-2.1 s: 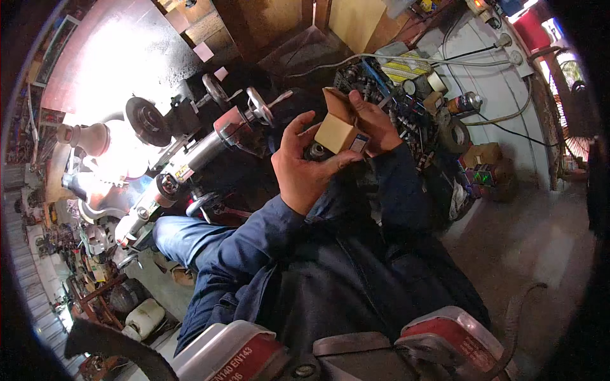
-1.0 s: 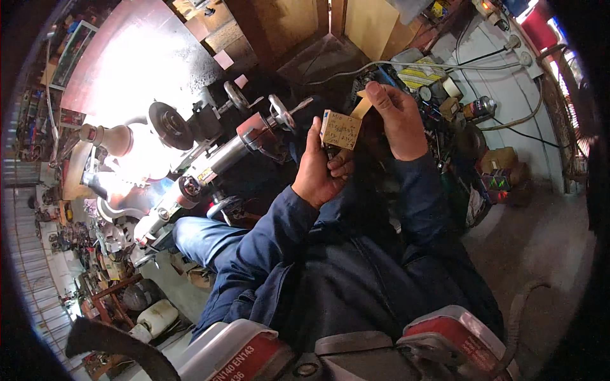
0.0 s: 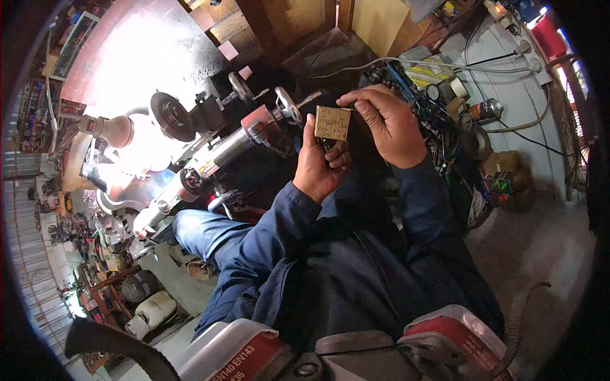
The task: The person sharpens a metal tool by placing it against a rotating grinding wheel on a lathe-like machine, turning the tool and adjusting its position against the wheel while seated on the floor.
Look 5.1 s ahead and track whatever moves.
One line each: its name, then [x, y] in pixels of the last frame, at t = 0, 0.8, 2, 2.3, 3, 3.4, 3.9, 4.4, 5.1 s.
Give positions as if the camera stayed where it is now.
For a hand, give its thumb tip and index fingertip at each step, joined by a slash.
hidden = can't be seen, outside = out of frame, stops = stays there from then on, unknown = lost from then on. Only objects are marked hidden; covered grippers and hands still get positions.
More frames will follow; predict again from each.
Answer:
small cardboard box with handwriting: [333, 124] [333, 125] [333, 128] [331, 135] [332, 143] [341, 137] [338, 141] [341, 143] [354, 101]
small round metal part: [327, 145] [331, 146] [338, 151] [327, 152] [296, 155] [291, 132] [283, 99] [335, 114] hidden
left hand: [312, 117]/[338, 123] [310, 118]/[341, 123] [319, 122]/[350, 132] [318, 124]/[342, 130] [322, 178]/[321, 125] [336, 170]/[330, 131] [278, 104]/[291, 82] [330, 120]/[339, 102] [361, 149]/[351, 73]
right hand: [356, 102]/[350, 98] [355, 104]/[343, 96] [349, 104]/[337, 97] [345, 118]/[337, 105] [341, 164]/[350, 84] [347, 157]/[360, 81] [348, 160]/[360, 84] [349, 162]/[365, 84] [357, 130]/[410, 48]

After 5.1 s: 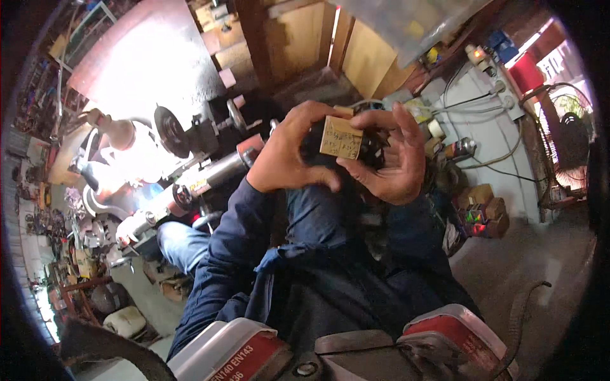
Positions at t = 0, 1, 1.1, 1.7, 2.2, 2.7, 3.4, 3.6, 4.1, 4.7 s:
small cardboard box with handwriting: [341, 138] [324, 130] [330, 130] [332, 142] [337, 152] [382, 71] [330, 27] [363, 44] [398, 7] [406, 3]
translucent plastic cabinet cover: [415, 21] [415, 21] [415, 21] [415, 21] [415, 21] [415, 21] outside outside outside outside
left hand: [343, 178]/[340, 115] [324, 161]/[308, 97] [324, 158]/[316, 99] [313, 158]/[321, 115] [321, 159]/[326, 129] [339, 108]/[322, 84] [276, 18]/[265, 1] [277, 19]/[261, 1] [278, 20]/outside [285, 21]/outside
right hand: [341, 162]/[388, 98] [337, 147]/[352, 81] [390, 114]/[382, 75] [343, 108]/[323, 118] [341, 138]/[327, 129] [390, 70]/[394, 59] [336, 26]/[340, 13] [359, 51]/[362, 39] [402, 11]/outside [406, 9]/outside

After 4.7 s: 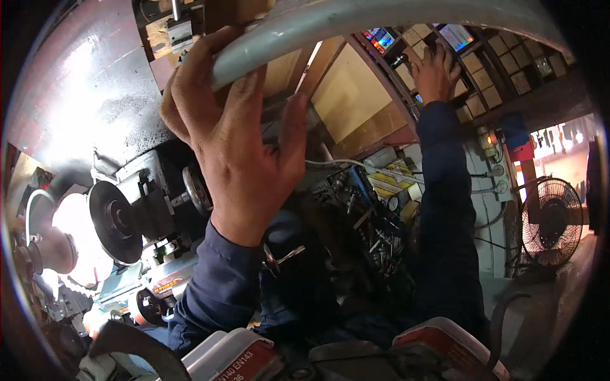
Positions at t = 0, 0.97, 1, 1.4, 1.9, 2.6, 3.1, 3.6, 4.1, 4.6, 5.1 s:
small cardboard box with handwriting: [409, 213] [409, 213] [409, 213] [406, 211] [409, 219] [390, 274] [379, 279] [372, 270] [373, 266] [378, 267] [405, 216]
translucent plastic cabinet cover: [334, 17] [343, 84] [347, 91] hidden hidden [461, 205] stops
left hand: [294, 98]/[270, 43] [288, 121]/[290, 87] [290, 130]/[294, 95] [312, 252]/[319, 237] [354, 247]/[345, 234] [362, 248]/[379, 245] [345, 250]/[369, 245] [342, 249]/[369, 241] [347, 249]/[370, 241] [353, 250]/[377, 244] [337, 303]/[338, 277]
right hand: [418, 62]/[430, 46] [406, 241]/[409, 236] [400, 240]/[403, 234] [397, 209]/[409, 202] [410, 209]/[401, 196] [394, 231]/[369, 223] [384, 242]/[353, 225] [363, 233]/[348, 216] [362, 227]/[348, 209] [373, 235]/[354, 207] [397, 212]/[413, 182]

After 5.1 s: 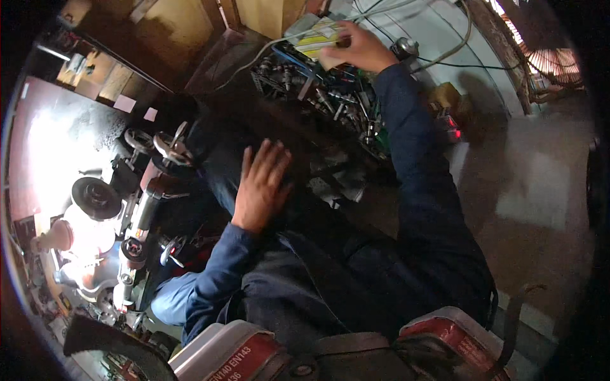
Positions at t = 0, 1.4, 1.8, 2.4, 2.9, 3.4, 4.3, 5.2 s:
small cardboard box with handwriting: [333, 55] [363, 64] [363, 64] [363, 64] [363, 64] [363, 64] [363, 64] hidden
short metal camshaft: hidden [361, 122] [355, 110] [296, 159] [282, 147] [250, 151] [175, 224] [148, 242]
left hand: [295, 181]/[282, 149] [224, 214]/[222, 213] [230, 195]/[212, 186] [287, 165]/[287, 157] [273, 161]/[272, 151] [239, 174]/[237, 157] [176, 231]/[169, 219] [133, 269]/[123, 265]
right hand: [322, 56]/[336, 23] [364, 135]/[360, 107] [353, 121]/[356, 97] [298, 163]/[295, 156] [287, 149]/[280, 135] [258, 155]/[251, 137] [169, 225]/[188, 216] [154, 247]/[144, 236]

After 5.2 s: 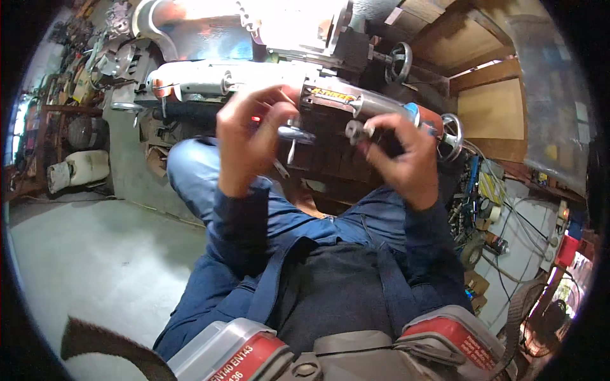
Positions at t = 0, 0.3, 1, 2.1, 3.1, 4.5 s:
short metal camshaft: [364, 134] [334, 99] stops
left hand: [296, 108]/[291, 86] [269, 88]/[272, 83] [267, 85]/[264, 82] [274, 87]/[267, 83] [332, 144]/[322, 131] [330, 95]/[341, 93]
right hand: [363, 147]/[371, 128] [345, 109]/[346, 92] [335, 111]/[344, 95] [343, 107]/[349, 93] [341, 110]/[350, 93] [416, 146]/[442, 119]

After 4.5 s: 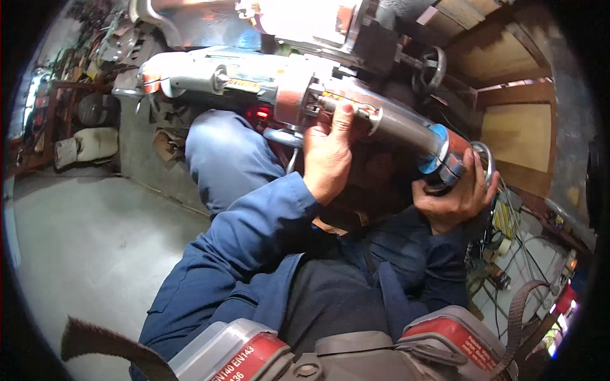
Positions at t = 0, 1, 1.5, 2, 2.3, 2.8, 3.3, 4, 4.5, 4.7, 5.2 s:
chrome tailstock handwheel: [481, 164] [473, 170] [467, 174] [473, 168] [480, 168] [478, 168] [471, 171] [471, 171] [471, 171] [479, 168] hidden
left hand: [341, 103]/[356, 100] [355, 105]/[359, 100] [359, 105]/[362, 102] [353, 103]/[358, 99] [356, 103]/[361, 101] stops
right hand: [435, 173]/[471, 148] [424, 198]/[469, 135] [382, 119]/[389, 111] [460, 194]/[498, 167] [452, 209]/[465, 172] [442, 206]/[457, 165] [413, 188]/[427, 126] [387, 127]/[392, 111] [444, 183]/[489, 152] [453, 200]/[478, 166] [432, 199]/[477, 138]

